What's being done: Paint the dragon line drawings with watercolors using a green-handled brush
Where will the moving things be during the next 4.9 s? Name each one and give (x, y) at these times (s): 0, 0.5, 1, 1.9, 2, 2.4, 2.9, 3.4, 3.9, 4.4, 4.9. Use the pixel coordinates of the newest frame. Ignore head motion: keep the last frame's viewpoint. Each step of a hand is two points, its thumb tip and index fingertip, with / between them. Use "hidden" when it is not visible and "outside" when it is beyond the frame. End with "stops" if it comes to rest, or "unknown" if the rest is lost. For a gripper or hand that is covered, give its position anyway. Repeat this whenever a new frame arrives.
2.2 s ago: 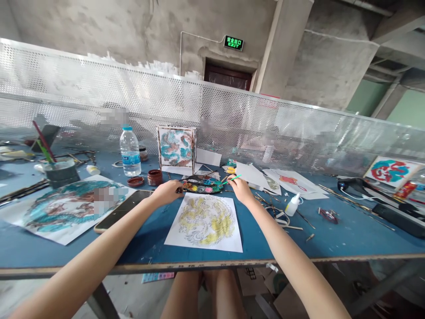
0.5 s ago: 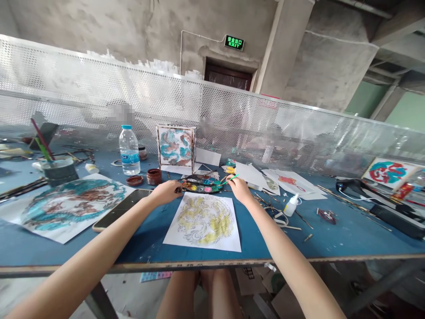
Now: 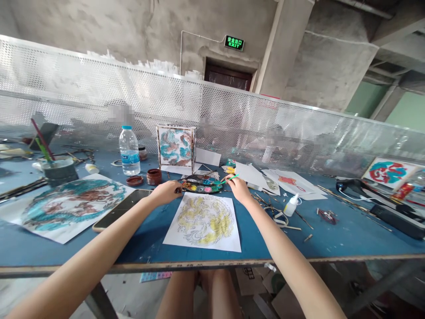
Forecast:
right hand: (227, 180)/(224, 181) (227, 180)/(224, 182) (229, 179)/(226, 181) (235, 173)/(235, 178) (237, 171)/(237, 178) (233, 174)/(232, 178) (223, 183)/(221, 187) (221, 184)/(221, 187) (224, 182)/(222, 185) (230, 179)/(226, 180) (229, 179)/(226, 182)

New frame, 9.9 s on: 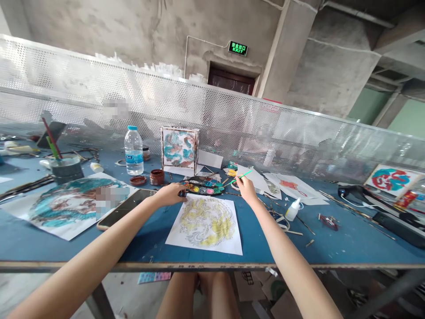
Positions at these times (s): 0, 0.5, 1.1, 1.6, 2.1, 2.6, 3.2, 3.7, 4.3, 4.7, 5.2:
green-handled paintbrush: (238, 179) (241, 179) (227, 185) (230, 185) (226, 186) (230, 186) (231, 185) (231, 185) (233, 186) stops
right hand: (235, 178)/(233, 180) (241, 174)/(240, 181) (225, 184)/(224, 188) (227, 184)/(227, 188) (226, 183)/(224, 187) (227, 184)/(227, 192) (228, 184)/(227, 191) (229, 183)/(229, 191) stops

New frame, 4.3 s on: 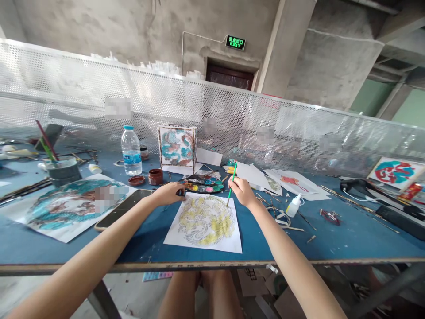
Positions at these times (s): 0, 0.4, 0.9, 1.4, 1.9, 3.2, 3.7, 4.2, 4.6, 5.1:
green-handled paintbrush: (232, 184) (232, 186) (231, 186) (231, 187) (232, 187) (225, 199) (225, 197) (235, 176) (232, 180) (229, 182)
left hand: (185, 198)/(183, 195) (186, 198)/(183, 195) (187, 196)/(184, 194) (186, 198)/(183, 195) (186, 198)/(183, 195) (185, 198)/(183, 195) (185, 196)/(183, 194) (183, 190)/(179, 191) (182, 188)/(178, 189) (183, 192)/(180, 192)
right hand: (229, 181)/(230, 190) (228, 183)/(230, 191) (228, 184)/(229, 192) (226, 185)/(229, 193) (225, 186)/(228, 194) (222, 193)/(225, 201) (223, 188)/(224, 197) (234, 176)/(229, 177) (227, 180)/(222, 181) (226, 182)/(221, 183)

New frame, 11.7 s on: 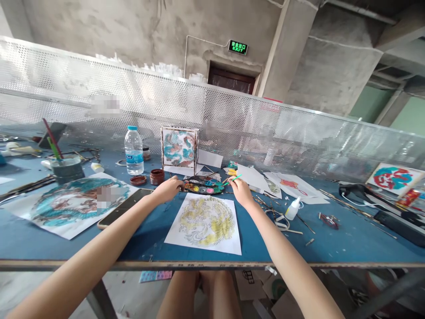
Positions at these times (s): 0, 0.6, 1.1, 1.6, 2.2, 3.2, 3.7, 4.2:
green-handled paintbrush: (232, 179) (230, 180) (230, 181) (228, 181) (202, 189) (60, 138) (65, 145) (67, 146)
left hand: (179, 187)/(182, 191) (179, 187)/(183, 192) (179, 187)/(182, 193) (182, 190)/(186, 191) (207, 190)/(211, 188) (87, 133)/(62, 140) (87, 130)/(72, 135) (96, 130)/(80, 137)
right hand: (230, 181)/(226, 184) (229, 181)/(225, 183) (229, 181)/(225, 184) (228, 181)/(224, 181) (210, 194)/(208, 186) (223, 183)/(220, 177) stops

